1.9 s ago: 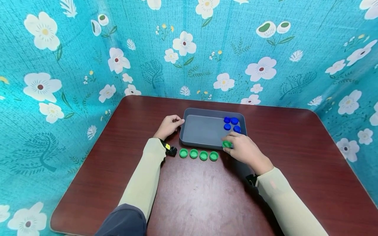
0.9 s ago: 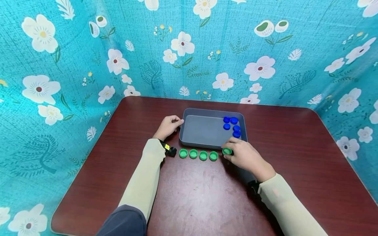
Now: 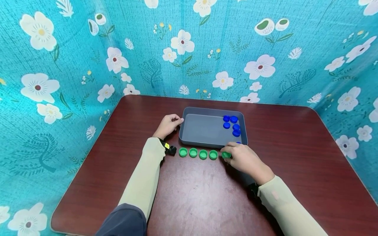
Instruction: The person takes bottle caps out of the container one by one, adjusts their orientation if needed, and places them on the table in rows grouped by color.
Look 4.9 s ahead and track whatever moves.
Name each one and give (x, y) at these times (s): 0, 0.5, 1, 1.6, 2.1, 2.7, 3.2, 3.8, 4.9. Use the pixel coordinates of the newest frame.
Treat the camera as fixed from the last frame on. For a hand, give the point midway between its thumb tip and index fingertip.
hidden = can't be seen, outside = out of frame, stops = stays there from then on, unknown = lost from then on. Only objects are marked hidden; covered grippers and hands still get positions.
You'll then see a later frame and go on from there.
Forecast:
right hand: (226, 157) (226, 158) (226, 158) (226, 159) (226, 159) (226, 157) (230, 146) (236, 135) (236, 134)

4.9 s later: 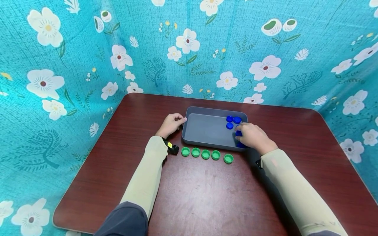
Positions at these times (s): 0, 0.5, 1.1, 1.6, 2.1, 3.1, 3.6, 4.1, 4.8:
blue bottle cap: (239, 134) (238, 134) (239, 134) (240, 134) (240, 134) (236, 135) (233, 135) (229, 138) (220, 143)
right hand: (239, 134) (240, 134) (242, 134) (242, 133) (241, 133) (236, 134) (232, 134) (229, 137) (220, 142)

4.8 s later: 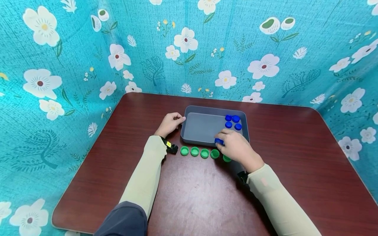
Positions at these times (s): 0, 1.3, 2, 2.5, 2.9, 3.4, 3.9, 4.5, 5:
blue bottle cap: (219, 142) (201, 151) (192, 157) (187, 160) (184, 162) stops
right hand: (219, 141) (200, 151) (191, 157) (187, 162) (184, 164) (183, 165) (183, 165) (182, 164) (191, 160)

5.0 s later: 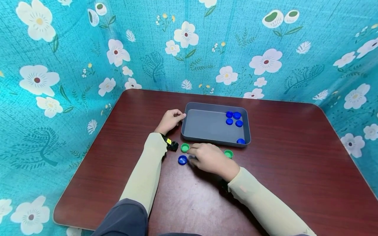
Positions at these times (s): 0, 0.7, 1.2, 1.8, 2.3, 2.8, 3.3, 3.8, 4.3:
right hand: (191, 157) (214, 148) (226, 143) (234, 140) (237, 138) (236, 138) (238, 137) (237, 138) (238, 135)

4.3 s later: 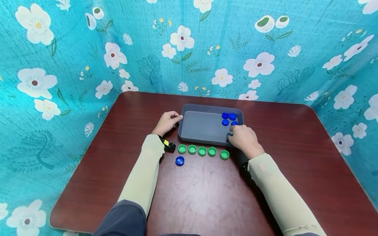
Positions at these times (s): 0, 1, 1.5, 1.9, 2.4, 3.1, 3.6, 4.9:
blue bottle cap: hidden (231, 129) (225, 130) (221, 131) (215, 134) (208, 141) (203, 144) (193, 156)
right hand: (234, 135) (231, 129) (225, 129) (221, 131) (215, 134) (207, 141) (202, 145) (193, 157)

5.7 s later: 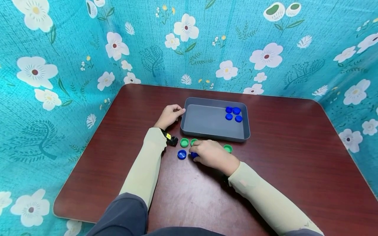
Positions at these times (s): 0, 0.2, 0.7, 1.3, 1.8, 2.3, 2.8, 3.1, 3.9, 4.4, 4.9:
right hand: (195, 157) (195, 158) (194, 159) (195, 160) (196, 160) (201, 157) (206, 154) (209, 151) (214, 140) (217, 131) (222, 125)

